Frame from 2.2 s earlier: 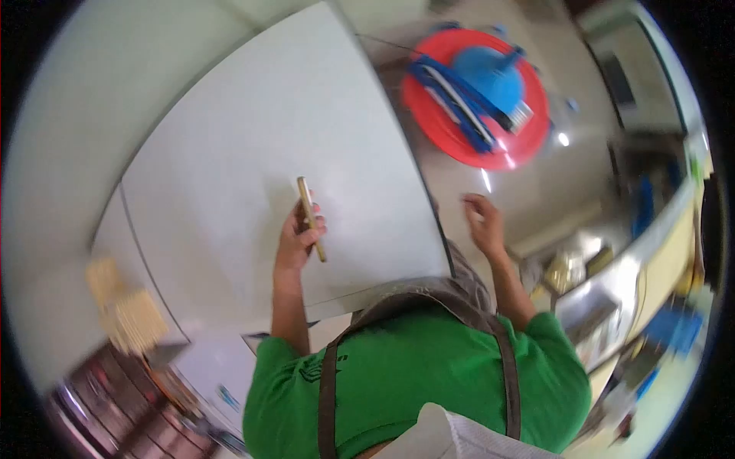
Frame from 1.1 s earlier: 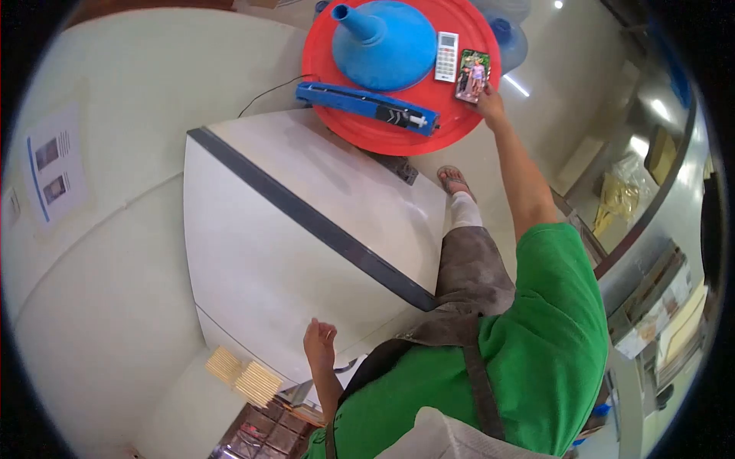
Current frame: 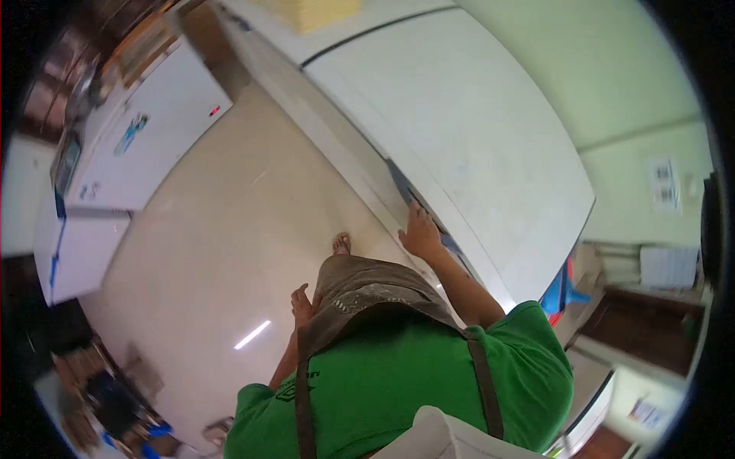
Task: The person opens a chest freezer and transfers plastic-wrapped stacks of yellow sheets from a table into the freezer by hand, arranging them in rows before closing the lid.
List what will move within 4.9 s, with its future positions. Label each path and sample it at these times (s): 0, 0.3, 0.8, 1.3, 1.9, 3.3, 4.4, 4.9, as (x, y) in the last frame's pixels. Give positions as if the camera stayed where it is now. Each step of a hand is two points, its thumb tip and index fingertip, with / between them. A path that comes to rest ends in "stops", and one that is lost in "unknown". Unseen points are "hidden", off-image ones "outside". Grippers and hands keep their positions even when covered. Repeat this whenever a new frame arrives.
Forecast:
white chest freezer lid: (471, 143) (475, 129) (591, 140) (607, 170) (535, 41) (523, 24) stops
wrapped stack of yellow sheets: (322, 11) (322, 11) (322, 11) (322, 11) (322, 11) outside outside (398, 26)
left hand: (321, 290)/(307, 281) (299, 286)/(287, 282) (313, 239)/(308, 233) (288, 193)/(283, 195) (257, 27)/(252, 26) outside outside outside/(395, 11)
right hand: (401, 226)/(417, 200) (400, 203)/(414, 196) (571, 97)/(592, 112) (614, 59)/(627, 68) outside outside outside (430, 24)/(418, 31)

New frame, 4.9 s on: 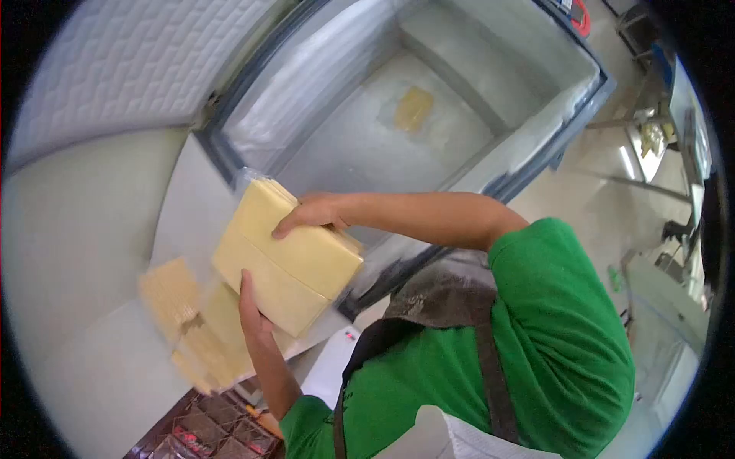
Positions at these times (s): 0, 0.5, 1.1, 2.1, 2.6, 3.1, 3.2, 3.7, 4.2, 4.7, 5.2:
wrapped stack of yellow sheets: (287, 255) (465, 90) (515, 92) stops
wrapped stack of yellow sheets: (207, 350) (207, 350) (207, 350) (207, 350) (207, 350) (209, 352) (210, 351) (210, 357) (211, 357) (188, 352) (330, 165)
left hand: (244, 269)/(258, 259) (456, 98)/(458, 103) (488, 95)/(491, 101) (416, 164)/(422, 173) (232, 352)/(227, 353) (196, 369)/(195, 371) (196, 369)/(199, 371) (188, 363)/(199, 359) (188, 363)/(198, 357) (169, 361)/(178, 350) (282, 176)/(294, 174)
right hand: (281, 233)/(288, 229) (462, 65)/(455, 72) (512, 80)/(503, 83) (472, 90)/(474, 76) (394, 165)/(390, 158) (271, 333)/(270, 320) (239, 368)/(234, 354) (200, 365)/(213, 345) (198, 361)/(208, 352) (174, 360)/(186, 339) (329, 120)/(321, 127)

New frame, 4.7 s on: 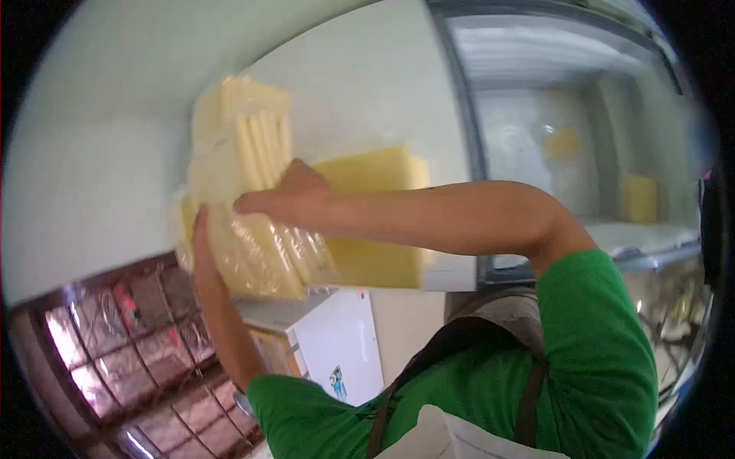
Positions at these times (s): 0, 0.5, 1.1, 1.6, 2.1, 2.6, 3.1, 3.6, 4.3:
wrapped stack of yellow sheets: (247, 207) (612, 144) (643, 140) (637, 132) (637, 136) (621, 98) stops
wrapped stack of yellow sheets: hidden hidden hidden hidden hidden hidden hidden (269, 232) (240, 231)
left hand: (205, 202)/(228, 193) (584, 119)/(568, 123) (637, 148)/(637, 153) (640, 151)/(643, 158) (606, 152)/(610, 159) (602, 185)/(609, 192) (592, 214)/(589, 218) (287, 258)/(273, 257) (224, 235)/(218, 233)
right hand: (247, 203)/(281, 182) (641, 130)/(620, 121) (644, 132)/(639, 131) (641, 134)/(646, 132) (642, 145)/(637, 149) (623, 104)/(620, 106) (623, 144)/(617, 146) (646, 179)/(641, 177) (508, 223)/(504, 203)

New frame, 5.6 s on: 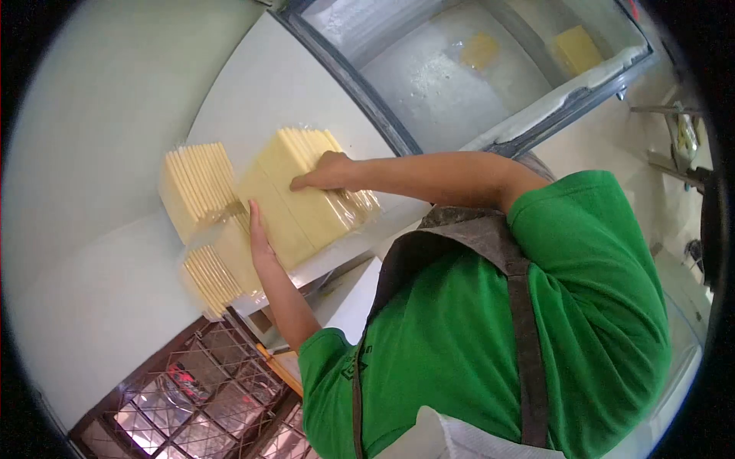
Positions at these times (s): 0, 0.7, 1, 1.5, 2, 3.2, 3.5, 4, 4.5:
wrapped stack of yellow sheets: (296, 197) (453, 70) (505, 30) (535, 12) hidden (540, 11) stops
left hand: (250, 198)/(269, 196) (418, 46)/(414, 61) (483, 17)/(485, 28) (534, 13)/(536, 17) unknown
right hand: (294, 187)/(325, 170) (465, 35)/(455, 47) (504, 5)/(498, 10) outside/(526, 1) unknown

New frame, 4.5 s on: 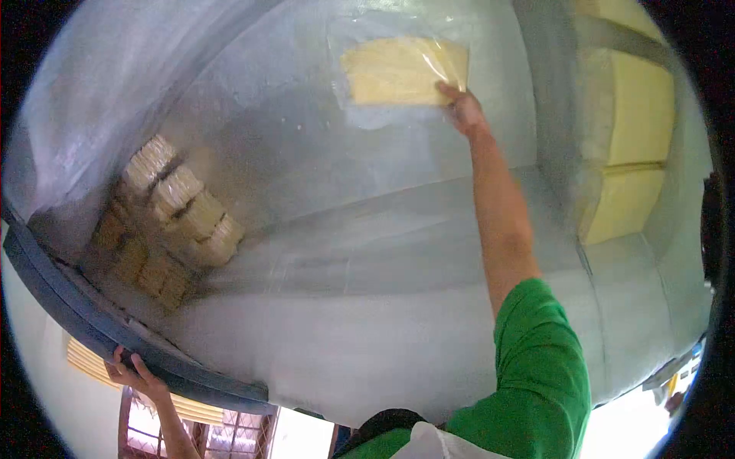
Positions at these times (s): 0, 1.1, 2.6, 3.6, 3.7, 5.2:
small yellow packet in loose plastic: (404, 71) (653, 55) stops
wrapped stack of yellow sheets: (154, 380) (154, 380) (154, 380) (153, 387) (152, 382) (169, 446)
left hand: (131, 353)/(119, 344) (133, 360)/(117, 352) (148, 418)/(123, 409) (158, 389)/(147, 385) (154, 387)/(144, 381) (150, 445)/(144, 427)
right hand: (441, 81)/(441, 78) (646, 136)/(635, 141) (570, 168)/(574, 157) (210, 438)/(206, 434) (202, 440)/(198, 437) outside/(165, 449)

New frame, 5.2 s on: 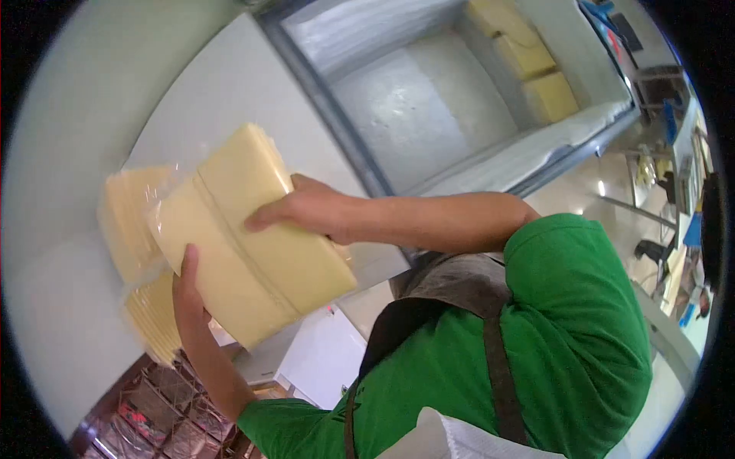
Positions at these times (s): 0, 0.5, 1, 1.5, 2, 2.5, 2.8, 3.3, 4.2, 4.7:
wrapped stack of yellow sheets: (250, 235) (459, 74) (480, 111) (488, 128) (491, 121) (497, 121) stops
thin wrapped pack of yellow sheets: (281, 237) (281, 237) (281, 237) (281, 237) (281, 237) (281, 237) (281, 237) (281, 237) (176, 339) (196, 303)
left hand: (188, 243)/(197, 234) (437, 64)/(430, 78) (476, 104)/(475, 111) (473, 117)/(474, 125) (445, 119)/(443, 130) (410, 129)/(399, 125) (264, 253)/(241, 262) (227, 281)/(227, 282) (167, 341)/(167, 336) (243, 249)/(242, 245)
right hand: (255, 224)/(256, 206) (478, 66)/(462, 63) (487, 91)/(481, 97) (485, 113)/(479, 114) (491, 104)/(485, 97) (536, 92)/(532, 87) (540, 93)/(537, 85) (313, 240)/(313, 214) (293, 268)/(292, 252) (287, 234)/(310, 208)

